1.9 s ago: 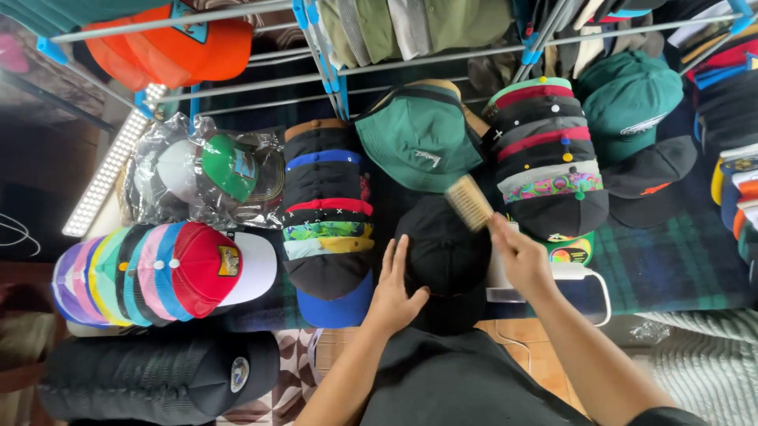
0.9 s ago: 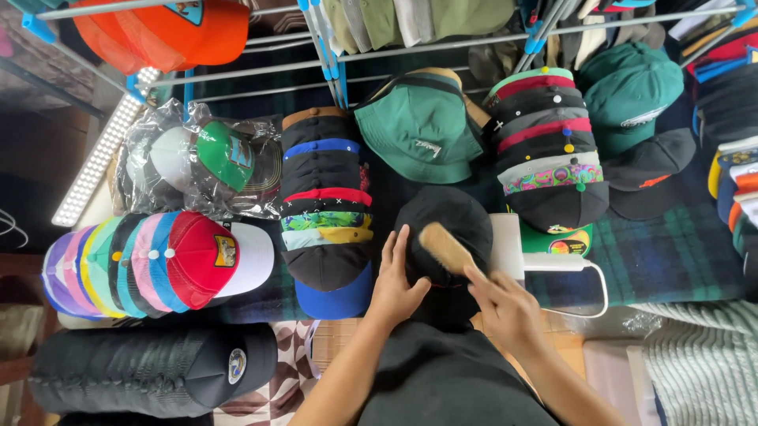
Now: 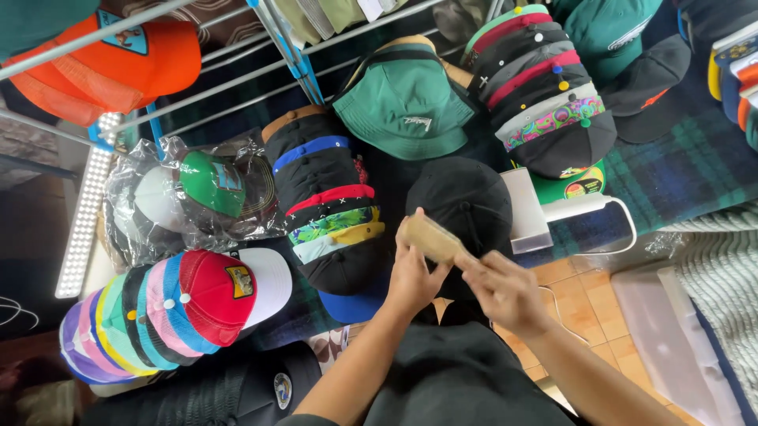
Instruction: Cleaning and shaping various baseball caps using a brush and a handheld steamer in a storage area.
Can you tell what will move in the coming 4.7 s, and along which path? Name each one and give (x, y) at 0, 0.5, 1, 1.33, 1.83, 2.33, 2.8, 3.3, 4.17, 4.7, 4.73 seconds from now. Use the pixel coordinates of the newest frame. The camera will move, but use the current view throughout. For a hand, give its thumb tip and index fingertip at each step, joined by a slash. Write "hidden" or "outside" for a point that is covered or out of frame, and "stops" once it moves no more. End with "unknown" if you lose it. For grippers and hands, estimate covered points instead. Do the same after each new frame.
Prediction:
wooden bristle brush: (443, 246) (499, 221) (437, 176) (434, 266) (425, 155) (502, 146) (451, 142) (511, 168) (525, 211) (522, 260) (524, 250)
black baseball cap with small red logo: (463, 211) (452, 227) (457, 233) (471, 250) (462, 228) (464, 225) stops
left hand: (452, 260)/(416, 213) (443, 282)/(411, 248) (438, 287)/(423, 265) (438, 295)/(425, 283) (438, 292)/(433, 283) (445, 288)/(442, 289) (451, 285)/(427, 279) (444, 276)/(429, 270) (454, 266)/(449, 261) (452, 270)/(451, 269) (451, 270)/(450, 270)
right hand: (470, 267)/(467, 252) (531, 247)/(521, 235) (476, 182)/(453, 180) (437, 258)/(441, 253) (425, 147)/(425, 145) (515, 132)/(512, 133) (477, 158)/(473, 157) (542, 187)/(524, 172) (529, 230)/(530, 214) (523, 292)/(531, 267) (522, 279)/(531, 254)

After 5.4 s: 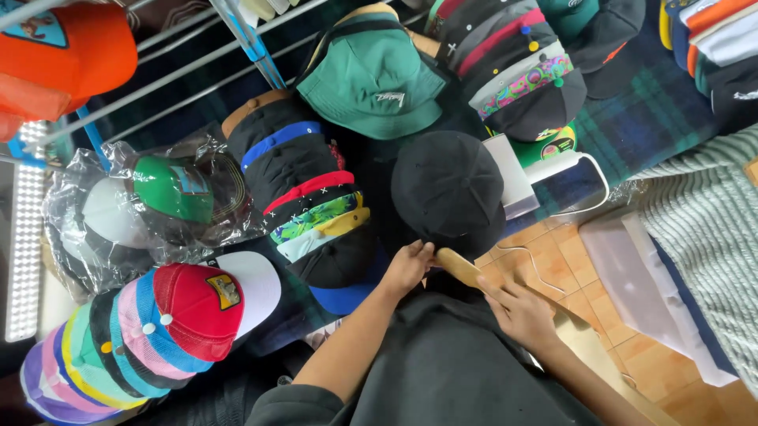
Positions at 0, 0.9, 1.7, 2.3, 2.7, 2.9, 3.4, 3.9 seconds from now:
wooden bristle brush: (468, 275) (461, 231) (506, 224) (501, 221) (471, 279) (487, 250) (507, 233) (539, 183)
left hand: (429, 240)/(437, 247) (433, 247)/(431, 259) (435, 246)/(437, 257) (440, 247)/(442, 252) (444, 249)/(443, 252) (449, 250)/(447, 252) (441, 253)/(442, 254) (436, 251)/(440, 246)
right hand: (491, 297)/(480, 278) (485, 255)/(481, 237) (510, 253)/(516, 227) (485, 258)/(509, 226) (486, 314)/(482, 284) (518, 272)/(495, 265) (545, 247)/(522, 247) (568, 211)/(549, 201)

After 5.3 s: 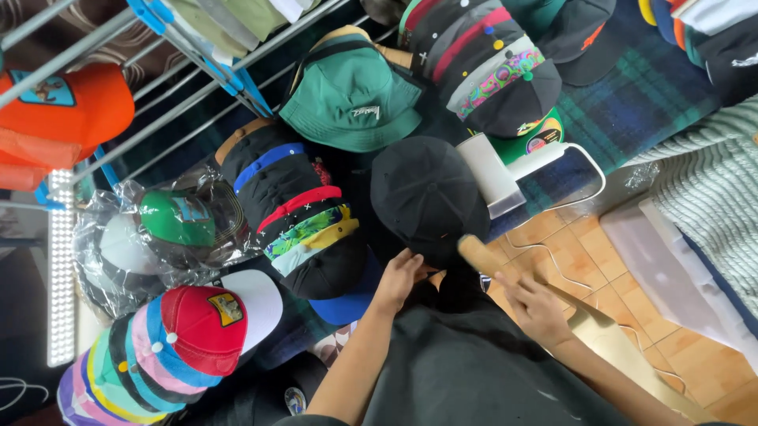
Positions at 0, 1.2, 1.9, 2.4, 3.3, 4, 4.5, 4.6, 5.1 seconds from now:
wooden bristle brush: (487, 263) (478, 220) (446, 259) (540, 184) (467, 286) (360, 152) (343, 212) (387, 142) (540, 242)
black baseball cap with small red logo: (429, 198) (427, 198) (431, 199) (429, 202) (431, 197) (437, 205) (446, 203) (446, 199) (429, 205)
left hand: (424, 255)/(430, 248) (421, 251)/(423, 248) (421, 256)/(430, 255) (419, 253)/(427, 248) (426, 261)/(430, 248) (433, 263)/(432, 265) (438, 262)/(438, 264) (437, 262)/(438, 265) (424, 263)/(431, 258)
right hand: (508, 290)/(494, 272) (495, 256)/(490, 234) (483, 284)/(465, 270) (564, 219)/(550, 199) (507, 312)/(496, 286) (417, 153)/(411, 143) (403, 189)/(397, 188) (435, 144)/(426, 134) (566, 272)/(560, 264)

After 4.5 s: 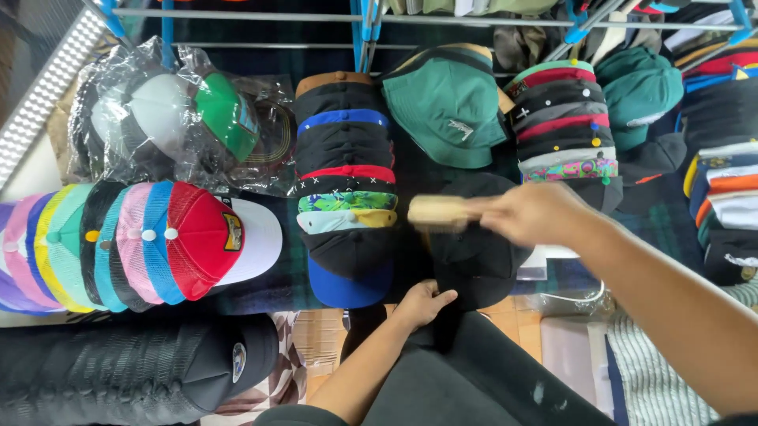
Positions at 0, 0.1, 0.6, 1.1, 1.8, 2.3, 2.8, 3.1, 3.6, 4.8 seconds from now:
wooden bristle brush: (455, 212) (514, 172) (548, 322) (644, 248) stops
black baseball cap with small red logo: (476, 246) (479, 243) (472, 241) (468, 236) (469, 240) (464, 237) (504, 245) stops
white handheld steamer: (535, 260) (535, 260) (535, 260) (535, 260) (525, 254) (534, 262) (617, 269) (615, 234) (609, 187) (604, 231)
left hand: (451, 295)/(445, 296) (450, 295)/(445, 297) (452, 291)/(453, 289) (462, 288)/(433, 284) (478, 287)/(438, 282) (462, 290)/(427, 288) (474, 243)/(452, 216) (522, 266)/(484, 203) (537, 270)/(487, 203) (536, 266)/(494, 203)
right hand: (493, 219)/(481, 214) (530, 196)/(523, 182) (552, 358)/(545, 347) (639, 271)/(629, 275) (537, 274)/(532, 253) (546, 286)/(543, 265) (586, 300)/(582, 311) (582, 272)/(587, 284) (592, 216)/(596, 211) (592, 247)/(577, 256)

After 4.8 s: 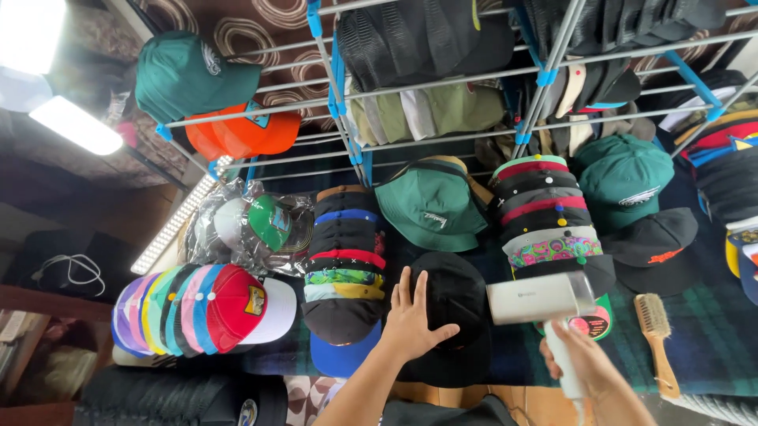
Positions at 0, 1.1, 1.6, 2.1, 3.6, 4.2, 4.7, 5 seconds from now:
black baseball cap with small red logo: (449, 310) (449, 310) (449, 310) (437, 314) (443, 314) (445, 311) (448, 323) (444, 326)
white handheld steamer: (541, 299) (506, 296) (541, 311) (475, 257) (421, 215) (438, 232) (345, 285) (356, 292)
left hand: (457, 327)/(423, 271) (456, 327)/(423, 271) (454, 326)/(421, 271) (421, 343)/(391, 302) (411, 355)/(395, 329) (406, 345)/(396, 326) (406, 347)/(397, 335) (393, 343)/(393, 336)
right hand: (553, 320)/(544, 331) (510, 331)/(519, 347) (552, 333)/(541, 343) (499, 302)/(494, 302) (452, 240)/(458, 217) (477, 263)/(480, 238) (385, 296)/(380, 274) (401, 305)/(395, 280)

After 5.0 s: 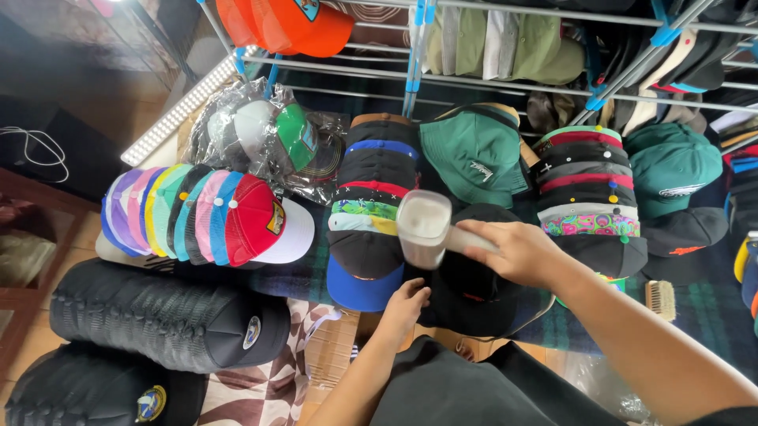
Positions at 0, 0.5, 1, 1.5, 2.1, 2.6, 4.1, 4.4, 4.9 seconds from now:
black baseball cap with small red logo: (476, 278) (476, 276) (480, 263) (477, 263) (471, 265) (475, 263) (481, 254) (482, 253) (488, 254)
white handheld steamer: (425, 227) (495, 229) (590, 226) (595, 250) (527, 173) (600, 232) (606, 284) (572, 315) (537, 342)
left hand: (428, 286)/(422, 279) (437, 287)/(429, 283) (445, 283)/(435, 278) (439, 285)/(432, 280) (434, 292)/(430, 288) (434, 291)/(433, 287) (479, 306)/(481, 303) (487, 306)/(491, 304) (479, 318)/(488, 305)
right hand: (468, 250)/(460, 223) (536, 267)/(535, 234) (610, 276)/(611, 258) (613, 287)/(602, 280) (550, 215)/(548, 199) (624, 271)/(606, 266) (617, 329)/(603, 315) (580, 361)/(557, 359) (534, 385)/(511, 370)

